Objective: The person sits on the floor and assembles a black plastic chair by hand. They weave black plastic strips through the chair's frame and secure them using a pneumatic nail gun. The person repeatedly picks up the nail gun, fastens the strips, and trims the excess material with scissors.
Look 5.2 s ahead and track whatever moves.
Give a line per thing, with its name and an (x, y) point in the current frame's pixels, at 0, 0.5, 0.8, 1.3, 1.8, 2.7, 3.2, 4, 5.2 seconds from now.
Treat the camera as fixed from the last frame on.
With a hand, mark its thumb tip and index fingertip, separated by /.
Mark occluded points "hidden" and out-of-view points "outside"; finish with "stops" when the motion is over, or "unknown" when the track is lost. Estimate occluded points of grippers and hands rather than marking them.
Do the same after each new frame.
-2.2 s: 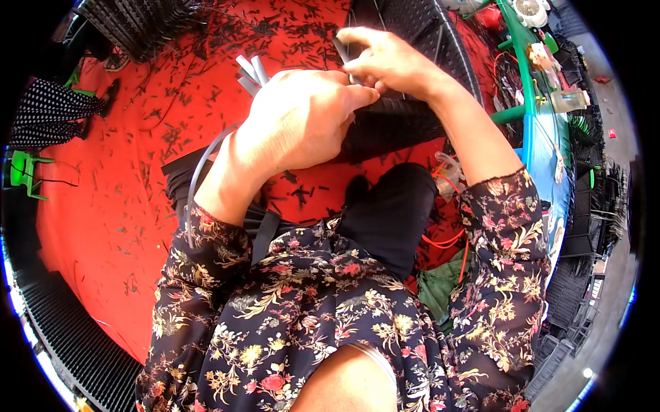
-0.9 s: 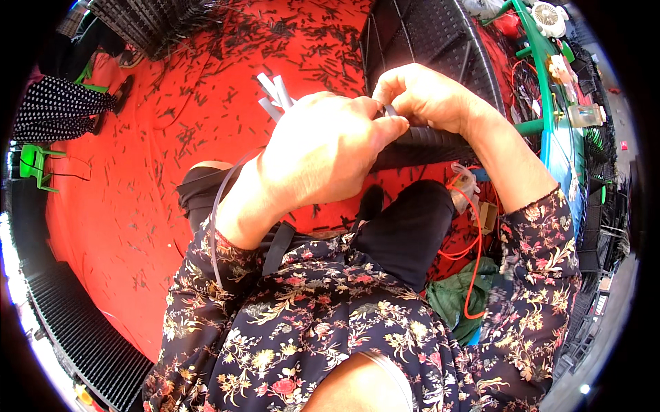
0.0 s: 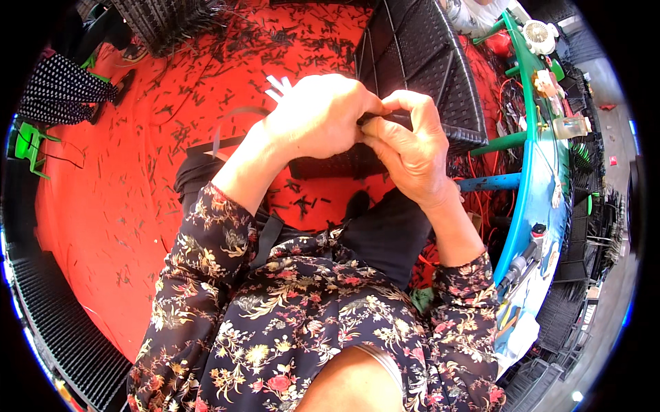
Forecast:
black woven plastic chair frame: (412, 98) (406, 96) (401, 100) (412, 96) (405, 126) (386, 91) (369, 86) (381, 87) (385, 97)
bunch of black plastic strips: (280, 96) (280, 92) (279, 99) (279, 101) (287, 87) (276, 71) (271, 65) (309, 75) (304, 68)
gray pneumatic nail gun: (526, 257) (526, 257) (526, 257) (526, 257) (526, 257) (516, 258) (529, 220) (432, 108) (472, 126)
left hand: (355, 131)/(374, 113) (361, 128)/(373, 107) (369, 138)/(352, 123) (371, 145)/(367, 124) (355, 118)/(360, 105) (324, 74)/(326, 60) (349, 82)/(349, 70) (380, 92)/(387, 77) (373, 92)/(384, 82)
right hand: (371, 138)/(373, 124) (412, 119)/(412, 125) (391, 73)/(394, 75) (358, 103)/(364, 104) (381, 115)/(405, 79) (511, 242)/(514, 257) (520, 228)/(523, 224) (464, 159)/(453, 134) (499, 158)/(491, 145)

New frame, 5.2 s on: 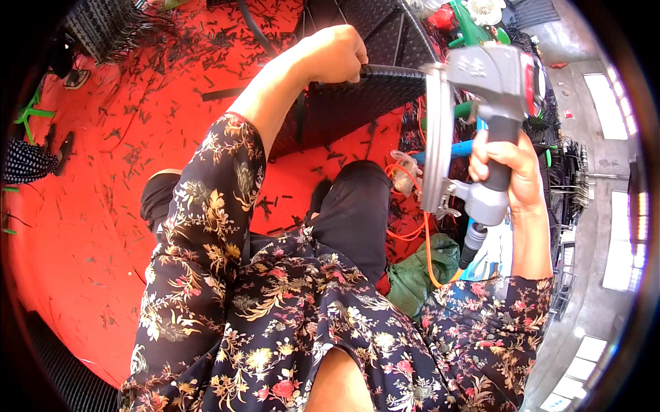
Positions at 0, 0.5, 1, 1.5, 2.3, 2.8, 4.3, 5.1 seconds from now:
black woven plastic chair frame: (361, 82) (364, 71) (324, 71) (342, 53) (371, 52) (386, 60) (372, 54) (359, 84)
bunch of black plastic strips: (270, 57) (251, 50) (230, 43) (207, 37) (259, 32) (269, 32) (255, 44) hidden
gray pneumatic nail gun: (483, 124) (509, 201) (496, 220) stops
yellow-handled cutters: (515, 280) (515, 280) (515, 280) (527, 255) (424, 58) hidden hidden (483, 303)
left hand: (349, 78)/(359, 67) (322, 53)/(318, 53) (258, 32)/(261, 2) (301, 25)/outside (365, 39)/(369, 34) (370, 81)/(353, 74) (358, 52)/(334, 54) (317, 25)/(307, 26)
right hand: (493, 146)/(482, 132) (500, 192)/(502, 197) (504, 240)/(513, 248) (508, 252)/(515, 250) (412, 71)/(420, 54) (495, 158)/(505, 152) (375, 36)/(383, 50) (450, 278)/(465, 273)

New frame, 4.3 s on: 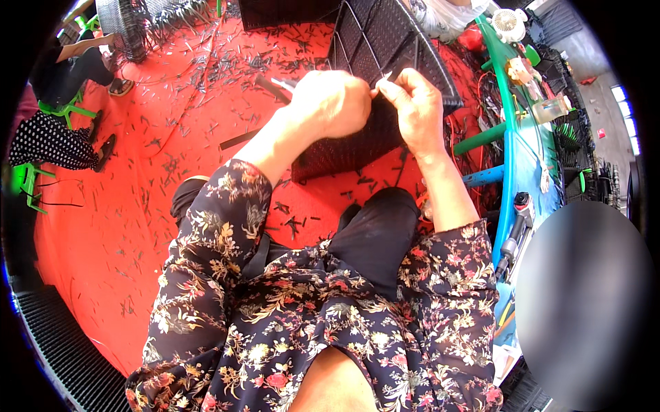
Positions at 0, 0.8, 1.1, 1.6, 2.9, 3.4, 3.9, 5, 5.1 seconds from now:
black woven plastic chair frame: (382, 98) (381, 127) (370, 112) (365, 110) (395, 92) (390, 82) (390, 79) (415, 119) (415, 119)
bunch of black plastic strips: (284, 93) hidden hidden hidden (344, 97) (344, 94) (341, 95) (371, 94) (371, 94)
left hand: (370, 98)/(350, 100) (336, 72)/(328, 73) (321, 60)/(318, 59) (321, 50)/(311, 51) (389, 116)/(386, 116) (391, 116)/(386, 115) (393, 112)/(392, 108) (411, 202)/(395, 199) (412, 207)/(395, 204)
right hand: (381, 83)/(390, 95) (465, 303)/(480, 298) (494, 364)/(500, 362) (492, 360)/(499, 360) (460, 263)/(471, 249) (468, 266)/(480, 250) (570, 296)/(578, 281) (385, 215)/(429, 185) (383, 218)/(425, 186)

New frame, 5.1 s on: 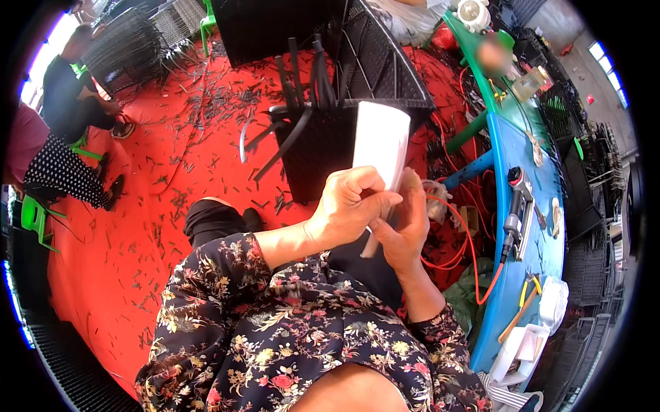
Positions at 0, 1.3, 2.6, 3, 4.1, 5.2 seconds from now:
black woven plastic chair frame: (349, 113) (349, 113) (349, 113) (349, 113) (349, 113) (362, 69)
bunch of black plastic strips: (304, 107) (304, 107) (304, 107) (304, 107) (304, 107) (294, 117)
white paper notebook: (379, 163) (388, 195) (566, 365) outside hidden hidden
left hand: (393, 197)/(375, 199) (329, 173)/(320, 187) (401, 234)/(415, 212) (380, 223)/(390, 205) (364, 222)/(363, 207) (386, 146)/(380, 137)

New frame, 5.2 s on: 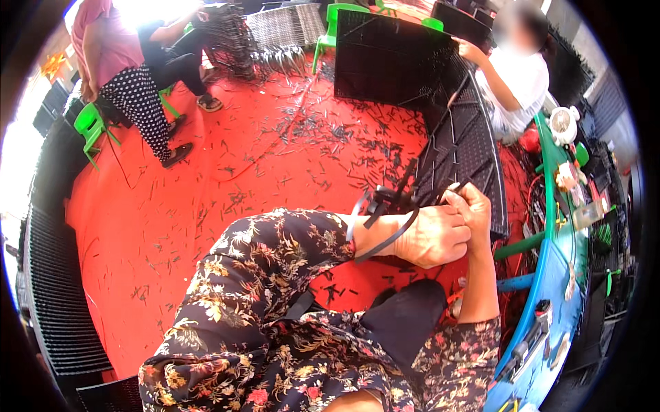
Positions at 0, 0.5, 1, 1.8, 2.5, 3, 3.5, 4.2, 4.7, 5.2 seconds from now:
black woven plastic chair frame: (459, 185) (451, 189) (438, 197) (441, 189) (445, 197) (450, 205) (449, 215) (447, 216) (449, 219) (443, 211)
bunch of black plastic strips: (392, 206) (372, 183) (341, 202) (327, 205) (328, 204) (333, 203) (333, 202) (333, 201) (334, 203) (327, 203)
left hand: (447, 257)/(447, 248) (441, 215)/(422, 205) (415, 234)/(398, 222) (405, 239)/(396, 225) (402, 240)/(392, 227) (399, 240)/(394, 229) (387, 234)/(407, 221) (384, 239)/(408, 222) (382, 244)/(406, 226) (386, 234)/(402, 218)
right hand: (451, 193)/(452, 200) (448, 186)/(453, 198) (420, 214)/(425, 218) (422, 210)/(422, 225) (428, 192)/(428, 210) (399, 200)/(410, 208) (408, 202)/(407, 183) (409, 214)/(399, 207) (399, 233)/(392, 229) (400, 237)/(405, 225)

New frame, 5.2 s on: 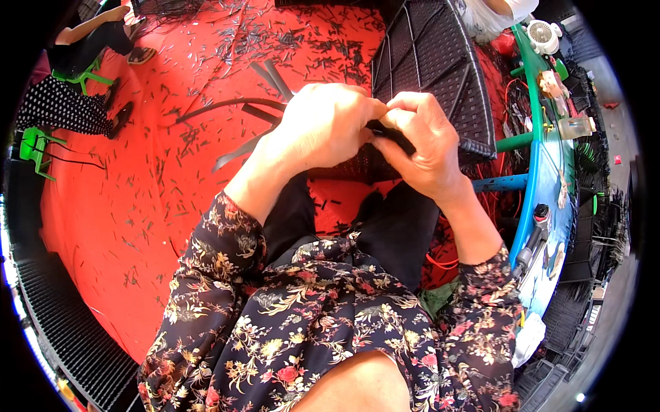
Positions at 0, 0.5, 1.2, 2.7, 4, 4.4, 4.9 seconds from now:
black woven plastic chair frame: (423, 103) (416, 101) (424, 96) (420, 90) (417, 94) stops
bunch of black plastic strips: (274, 108) (275, 106) (275, 110) (278, 87) (325, 96) (334, 101) (333, 94)
gray pneumatic nail gun: (534, 242) (534, 242) (534, 242) (533, 231) (497, 153) (501, 163) (499, 156)
left hand: (362, 136)/(379, 113) (366, 125)/(365, 108) (372, 136)/(375, 118) (379, 98)/(373, 88) (406, 114)/(407, 100) (408, 122)/(412, 108) (407, 114)/(411, 101)
right hand: (383, 137)/(389, 121) (397, 116)/(398, 110) (379, 112)/(380, 114) (525, 228)/(527, 238) (494, 202)/(492, 195) (498, 204)/(495, 208) (502, 194)/(496, 181)

